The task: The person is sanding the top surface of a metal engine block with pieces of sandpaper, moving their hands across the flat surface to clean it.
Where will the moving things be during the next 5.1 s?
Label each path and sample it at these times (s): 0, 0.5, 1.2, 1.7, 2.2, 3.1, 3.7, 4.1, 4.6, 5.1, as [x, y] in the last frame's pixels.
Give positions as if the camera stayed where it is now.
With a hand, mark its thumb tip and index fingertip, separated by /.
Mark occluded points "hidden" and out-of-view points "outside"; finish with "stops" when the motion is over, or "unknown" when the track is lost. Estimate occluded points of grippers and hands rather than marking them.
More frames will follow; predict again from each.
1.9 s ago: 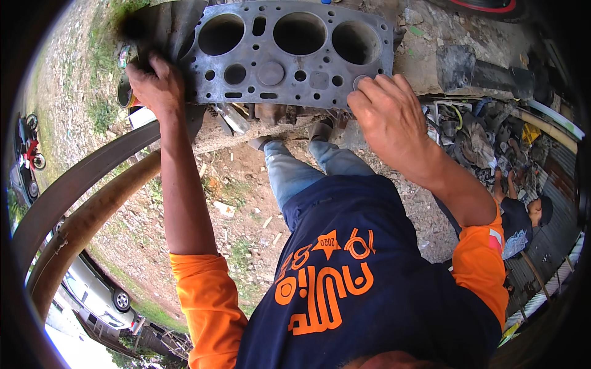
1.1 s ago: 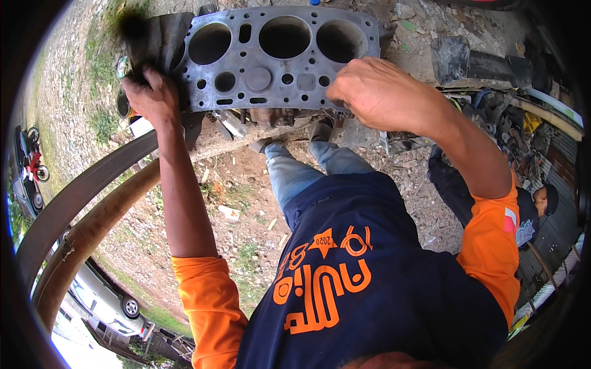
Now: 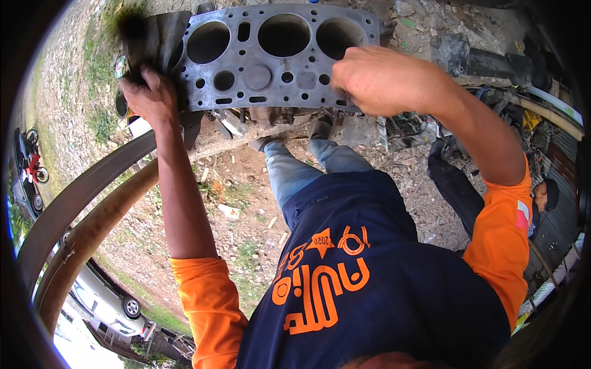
large dark gray sandpaper sheet: [161, 41] [161, 41] [161, 40] [161, 40] [160, 41] [163, 42] [162, 44] [163, 43] [166, 37] [202, 44]
small reddish sandpaper piece: hidden hidden hidden [383, 64] [369, 61] [346, 57] [360, 51] [356, 55] [352, 62] [360, 87]
left hand: [146, 63]/[136, 69] [145, 64]/[137, 71] [146, 64]/[137, 72] [147, 64]/[138, 70] [147, 63]/[138, 71] [148, 62]/[138, 69] [148, 62]/[139, 69] [148, 62]/[139, 69] [152, 62]/[142, 68] [175, 63]/[170, 58]
right hand: [366, 91]/[356, 90] [354, 95]/[351, 92] [360, 93]/[351, 89] [332, 106]/[330, 102] [336, 92]/[336, 92] [349, 100]/[342, 101] [337, 106]/[337, 103] [332, 96]/[335, 83] [335, 77]/[333, 63] [348, 67]/[345, 58]

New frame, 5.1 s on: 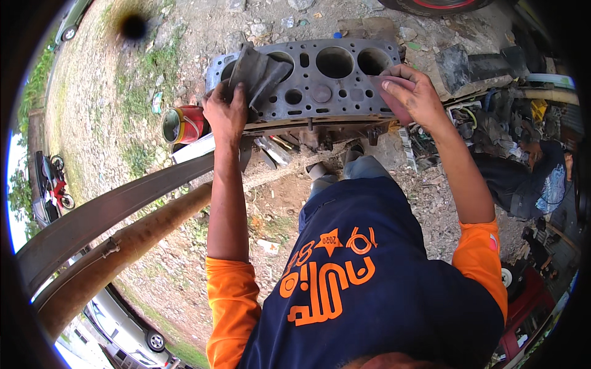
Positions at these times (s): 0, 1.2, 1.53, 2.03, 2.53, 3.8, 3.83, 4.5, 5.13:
small reddish sandpaper piece: [395, 98] [392, 107] [378, 107] [361, 117] [357, 114] [361, 107] [361, 106] [366, 108] [392, 99]
left hand: [238, 85]/[231, 82] [360, 98]/[358, 96] [355, 102]/[354, 101] [340, 99]/[341, 102] [339, 98]/[339, 98] [354, 94]/[354, 99] [355, 94]/[355, 100] [354, 99]/[352, 104] [342, 99]/[342, 104]
right hand: [385, 83]/[381, 77] [384, 111]/[384, 94] [385, 115]/[383, 77] [367, 113]/[354, 86] [373, 111]/[360, 94] [375, 105]/[365, 90] [375, 106]/[366, 90] [373, 114]/[373, 101] [382, 108]/[382, 99]

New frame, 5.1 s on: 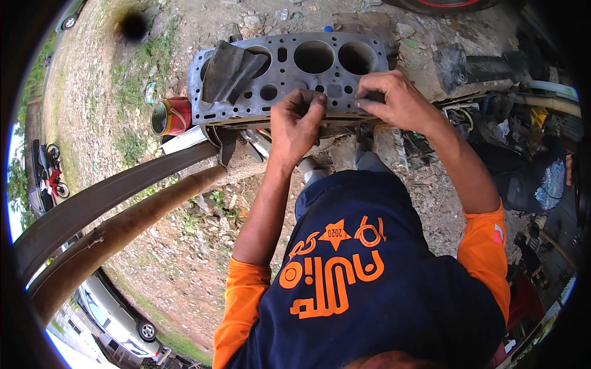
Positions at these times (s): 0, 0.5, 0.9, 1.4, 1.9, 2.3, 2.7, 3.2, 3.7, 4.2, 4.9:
large dark gray sandpaper sheet: [230, 72] [230, 62] [233, 58] [233, 59] [233, 58] [231, 60] [232, 59] [234, 60] [239, 56] [242, 53] [243, 52]
small reddish sandpaper piece: [373, 96] [393, 64] [368, 64] [375, 69] [367, 82] [396, 72] [373, 55] [364, 90] [376, 88] [333, 85] [276, 87]
left hand: [319, 95]/[320, 100] [217, 70]/[216, 70] [201, 66]/[192, 67] [200, 69]/[195, 69] [201, 69]/[196, 72] [201, 70]/[197, 72] [202, 69]/[197, 72] [202, 70]/[199, 73] [209, 65]/[204, 69] [212, 67]/[209, 67] [212, 66]/[210, 70]
right hand: [363, 105]/[363, 96] [357, 107]/[355, 105] [350, 113]/[356, 110] [355, 116]/[356, 113] [355, 101]/[357, 90] [359, 107]/[350, 95] [357, 67]/[361, 57] [353, 97]/[358, 85] [382, 110]/[365, 92] [312, 88]/[294, 83] [287, 84]/[285, 88]

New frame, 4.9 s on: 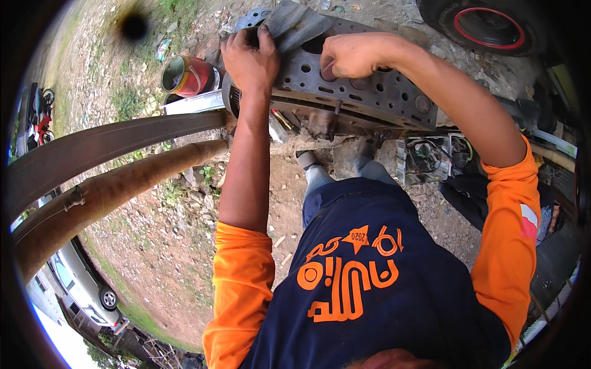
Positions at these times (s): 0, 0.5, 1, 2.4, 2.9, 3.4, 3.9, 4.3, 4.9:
right hand: [342, 72]/[336, 75] [342, 68]/[337, 64] [350, 87]/[337, 81] [335, 99]/[322, 80] [328, 104]/[324, 78] [330, 100]/[328, 75] [333, 98]/[327, 75] [334, 102]/[327, 79] [331, 105]/[317, 85]

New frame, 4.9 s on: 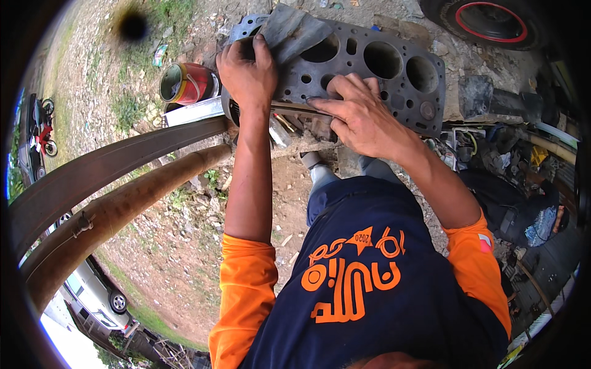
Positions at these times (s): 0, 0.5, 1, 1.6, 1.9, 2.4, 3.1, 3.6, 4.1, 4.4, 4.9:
right hand: [334, 114]/[319, 94] [338, 103]/[325, 84] [342, 101]/[328, 83] [344, 97]/[327, 82] [344, 99]/[329, 85] [347, 98]/[329, 89] [348, 98]/[330, 90] [348, 94]/[329, 84] [352, 95]/[330, 85] [346, 94]/[329, 81] [337, 98]/[328, 83]

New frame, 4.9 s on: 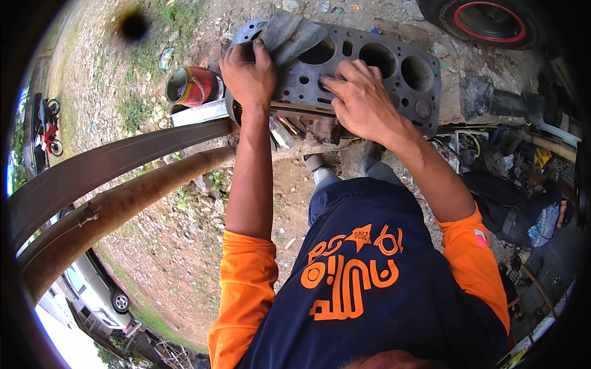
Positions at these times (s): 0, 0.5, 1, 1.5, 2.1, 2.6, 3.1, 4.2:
right hand: [335, 99]/[327, 84] [331, 100]/[326, 85] [330, 102]/[325, 84] [326, 104]/[320, 86] [330, 101]/[323, 85] [334, 95]/[323, 86] [337, 91]/[325, 81] [349, 92]/[333, 86]

